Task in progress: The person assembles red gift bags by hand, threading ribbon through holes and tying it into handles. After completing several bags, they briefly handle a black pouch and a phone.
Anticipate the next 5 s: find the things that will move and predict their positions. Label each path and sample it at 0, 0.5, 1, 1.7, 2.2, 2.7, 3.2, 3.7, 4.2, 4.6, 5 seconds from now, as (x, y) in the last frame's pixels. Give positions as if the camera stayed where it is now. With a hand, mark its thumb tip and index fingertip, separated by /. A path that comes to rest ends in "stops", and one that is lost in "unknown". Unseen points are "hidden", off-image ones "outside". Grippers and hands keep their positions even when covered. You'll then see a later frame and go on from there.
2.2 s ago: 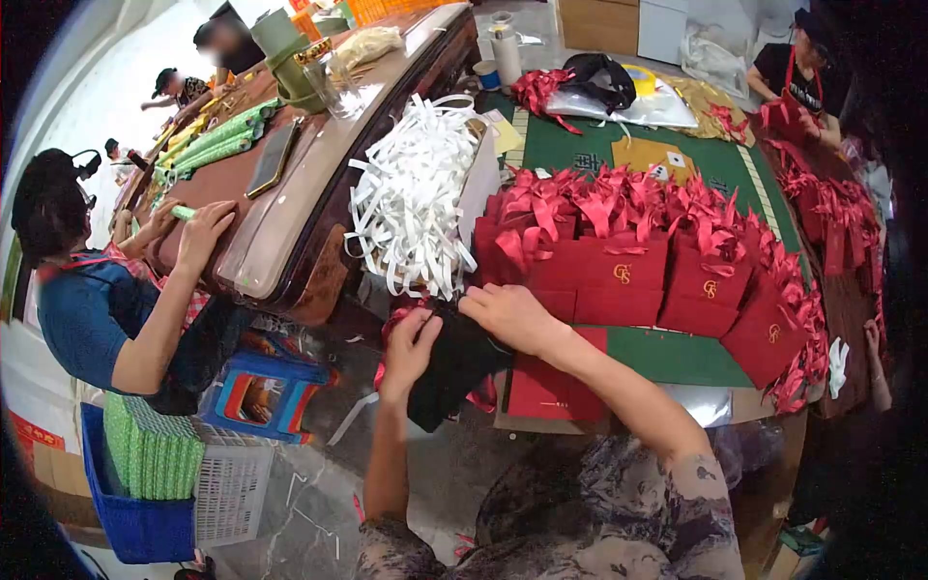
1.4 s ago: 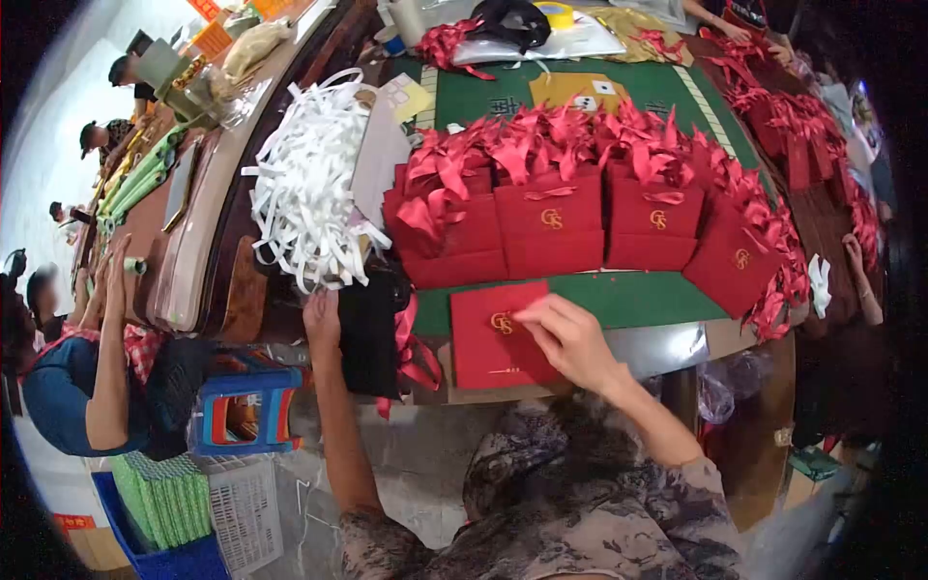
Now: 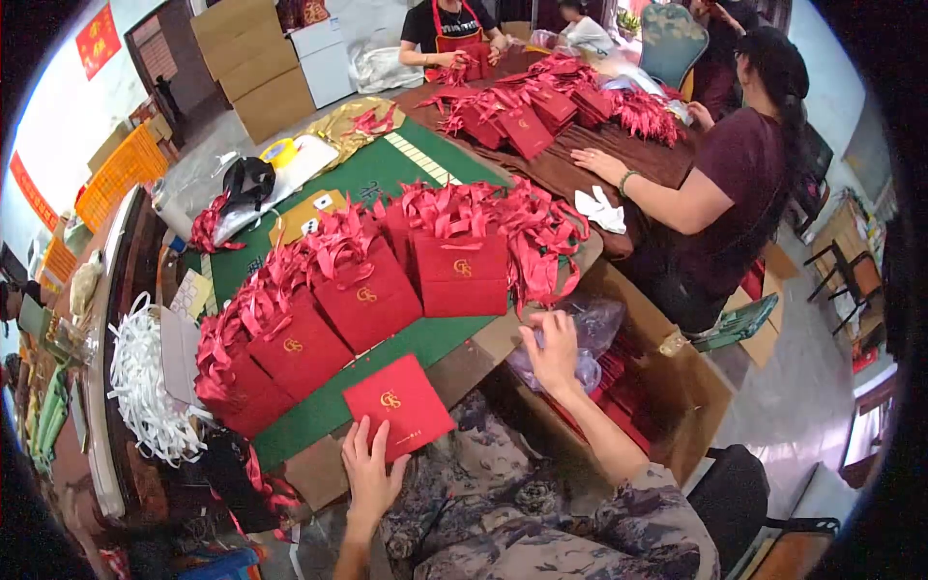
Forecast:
red gift bag with gold logo: (397, 407) (389, 413) (380, 410) (381, 410) (384, 411) (387, 413) (387, 418) (388, 430) (390, 429) (375, 426) (363, 424)
red satin ribbon: hidden (519, 318) (489, 344) (464, 349) (462, 355) (458, 357) (457, 353) (470, 350) (481, 362) (412, 411) (455, 406)
left hand: (405, 459)/(385, 424) (402, 467)/(377, 430) (450, 425)/(447, 412) (375, 393)/(357, 374) (383, 394)/(365, 378) (380, 397)/(376, 382) (376, 396)/(373, 386) (380, 410)/(378, 399) (401, 412)/(396, 403) (364, 391)/(354, 395) (355, 387)/(346, 388)
right hand: (524, 330)/(533, 322) (521, 334)/(529, 333) (459, 424)/(463, 414) (435, 402)/(435, 395) (399, 384)/(402, 378) (393, 385)/(397, 378) (390, 391)/(391, 383) (392, 390)/(400, 384) (394, 394)/(399, 395) (416, 393)/(411, 377) (489, 401)/(490, 398)

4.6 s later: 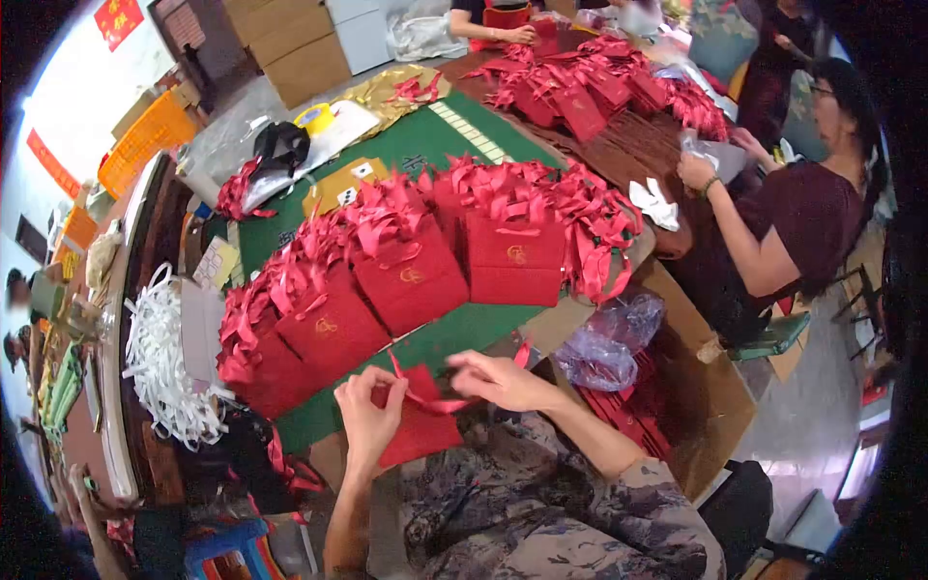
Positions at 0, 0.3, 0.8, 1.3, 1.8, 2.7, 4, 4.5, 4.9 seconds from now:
red gift bag with gold logo: (412, 419) (398, 415) (387, 419) (387, 419) (387, 416) (391, 422) (404, 425) (411, 417) (415, 425)
red satin ribbon: (452, 405) (497, 401) (411, 393) (435, 396) (434, 393) (420, 388) (453, 401) (455, 400) (417, 397)
left hand: (402, 381)/(391, 384) (392, 374)/(382, 375) (496, 407)/(488, 379) (488, 407)/(486, 399) (384, 403)/(378, 390) (356, 409)/(357, 401) (361, 409)/(365, 405) (372, 416)/(373, 406) (378, 417)/(378, 406)
right hand: (460, 387)/(453, 367) (533, 399)/(534, 395) (497, 395)/(502, 390) (486, 397)/(486, 383) (472, 403)/(471, 396) (394, 408)/(398, 403) (391, 416)/(391, 409) (385, 415)/(395, 406) (390, 403)/(399, 398)

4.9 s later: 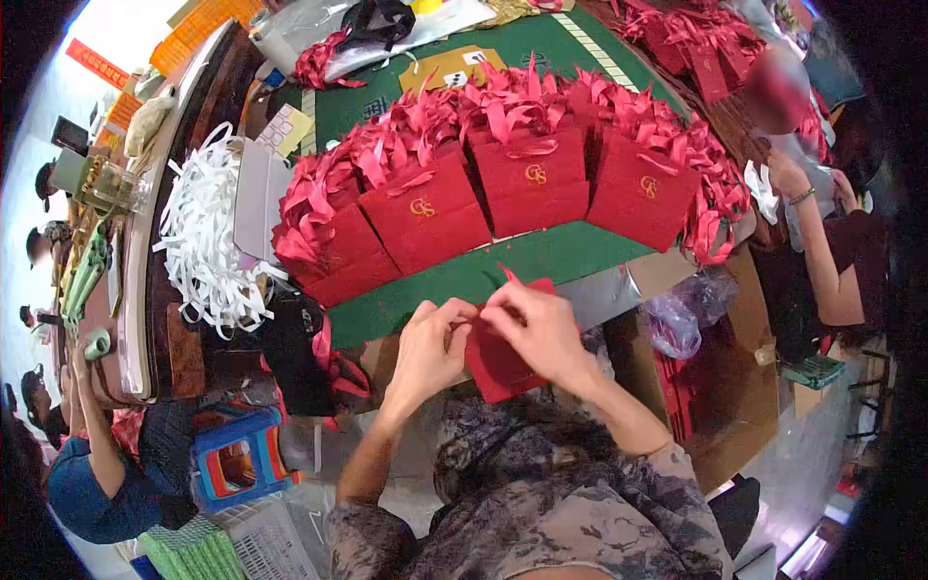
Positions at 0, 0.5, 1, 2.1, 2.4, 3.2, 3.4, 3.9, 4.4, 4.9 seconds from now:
red gift bag with gold logo: (510, 344) (531, 355) (548, 351) (546, 339) (551, 336) (553, 362) (545, 366) (488, 334) (543, 304) (529, 308)
red satin ribbon: (519, 312) (543, 353) (551, 355) (540, 329) (553, 317) (579, 240) (571, 245) (489, 260) (489, 279) (481, 280)
left hand: (466, 326)/(469, 313) (500, 335)/(495, 317) (513, 322)/(521, 315) (529, 274)/(523, 264) (543, 276)/(535, 267) (543, 382)/(539, 341) (534, 386)/(529, 348) (451, 341)/(455, 321) (543, 374)/(538, 331) (514, 370)/(515, 338)
right hand: (489, 314)/(499, 308) (516, 279)/(522, 276) (527, 310)/(520, 306) (541, 254)/(534, 256) (546, 255)/(538, 259) (582, 210)/(574, 217) (573, 219)/(567, 222) (518, 395)/(522, 353) (561, 350)/(563, 349) (695, 261)/(721, 250)

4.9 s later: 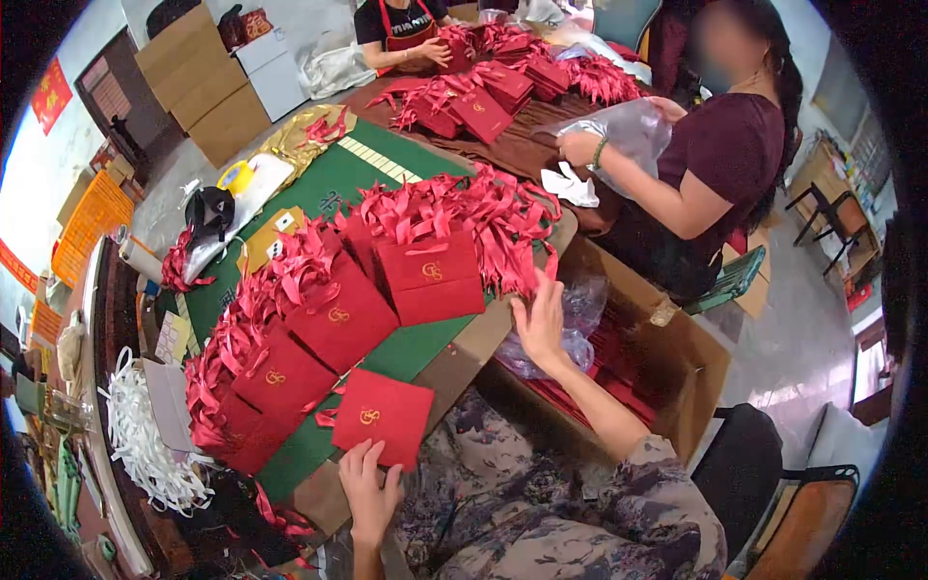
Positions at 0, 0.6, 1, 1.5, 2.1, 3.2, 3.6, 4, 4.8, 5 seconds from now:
red gift bag with gold logo: (381, 419) (378, 417) (378, 417) (378, 417) (368, 419) (404, 428) (406, 431) (413, 433) (418, 446) (416, 446)
red satin ribbon: (326, 416) (326, 416) (326, 416) (326, 416) (311, 419) (350, 404) (356, 406) (362, 409) (372, 414) (376, 409)
red satin ribbon: hidden (482, 342) (429, 431) (440, 433) (435, 425) (437, 448) (433, 452) (440, 451) (454, 451) (445, 448)
left hand: (399, 469)/(381, 446) (422, 439)/(420, 428) (400, 409)/(419, 404) (430, 423)/(443, 430) (366, 425)/(358, 419) (392, 423)/(384, 405) (400, 425)/(391, 405) (406, 423)/(403, 406) (404, 437)/(407, 430) (407, 439)/(413, 430)
right hand: (516, 299)/(535, 274) (467, 383)/(474, 375) (455, 457)/(453, 447) (441, 419)/(433, 409) (434, 404)/(432, 406) (412, 407)/(412, 400) (414, 411)/(415, 403) (413, 413)/(418, 404) (413, 417)/(415, 412) (417, 422)/(423, 416)

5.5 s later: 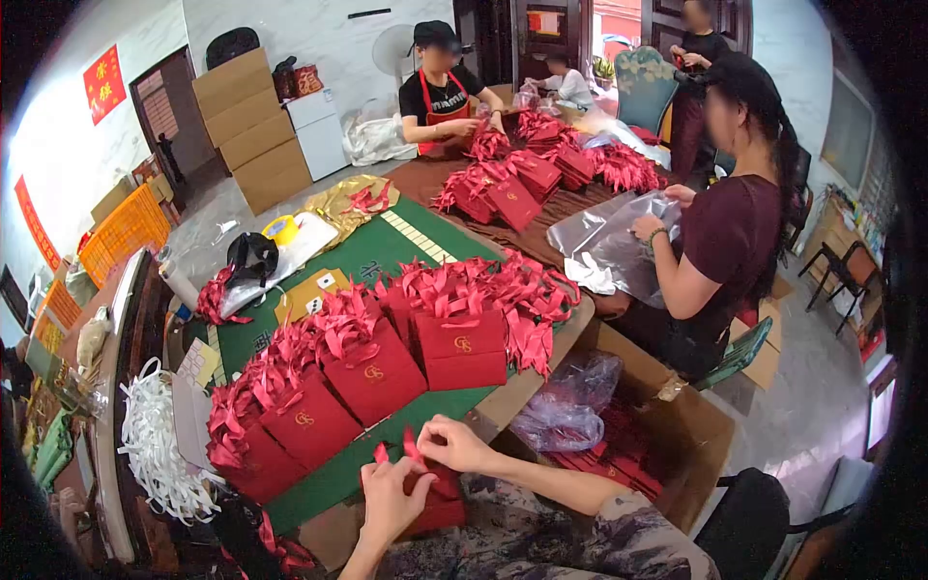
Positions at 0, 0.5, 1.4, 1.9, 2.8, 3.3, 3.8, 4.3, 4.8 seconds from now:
red gift bag with gold logo: (426, 497) (405, 495) (382, 492) (382, 492) (393, 500) (396, 502) (399, 502) stops
red satin ribbon: (429, 473) (409, 463) (420, 474) (395, 474) (389, 459) (392, 463) (441, 482) stops
left hand: (432, 478)/(422, 476) (402, 459)/(392, 463) (444, 487)/(441, 472) (439, 496)/(438, 491) (360, 491)/(354, 484) (363, 492)/(357, 485) (366, 491)/(362, 486) stops
right hand: (417, 449)/(422, 447) (418, 480)/(428, 469) (450, 482)/(458, 470) (424, 491)/(416, 483) (386, 480)/(383, 476) (382, 488)/(384, 482) (385, 494)/(386, 489) stops

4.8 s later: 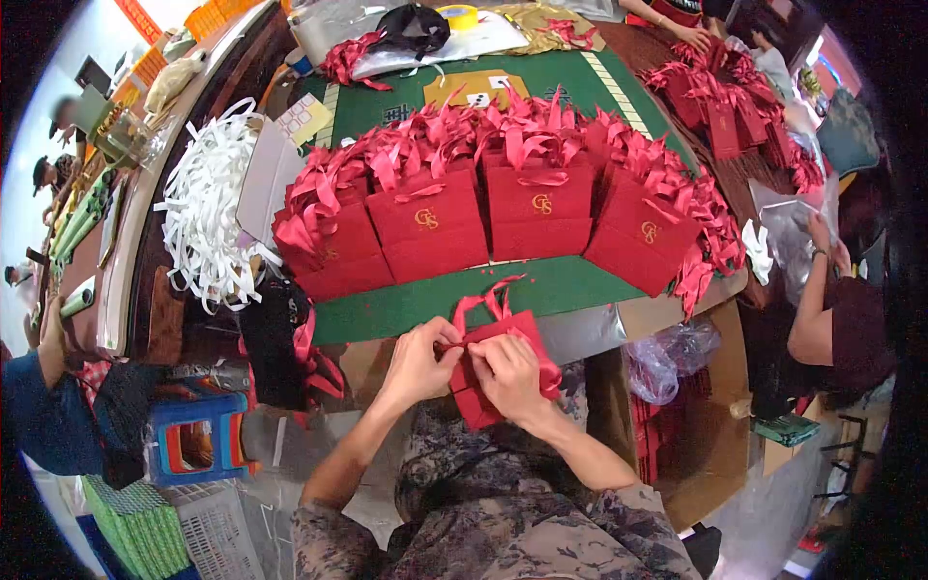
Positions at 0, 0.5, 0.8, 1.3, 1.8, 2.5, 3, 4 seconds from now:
red gift bag with gold logo: (496, 373) (505, 371) (518, 370) (517, 378) (520, 381) (519, 394) (528, 392) (536, 398)
red satin ribbon: (470, 303) (470, 303) (470, 303) (470, 303) (470, 303) (497, 361) (490, 350) (508, 352)
red satin ribbon: (548, 371) (554, 369) (573, 338) (523, 391) (527, 389) (524, 407) (529, 413) (538, 420)
left hand: (456, 347)/(452, 339) (462, 350)/(463, 341) (477, 355)/(472, 339) (493, 366)/(501, 362) (491, 341)/(493, 328) (478, 398)/(474, 382) (523, 386)/(524, 376) (532, 405)/(534, 394)
right hand: (473, 356)/(478, 351) (473, 363)/(480, 353) (496, 356)/(503, 339) (498, 351)/(505, 351) (523, 311)/(524, 313) (567, 398)/(576, 389) (553, 387)/(558, 378) (552, 403)/(548, 394)

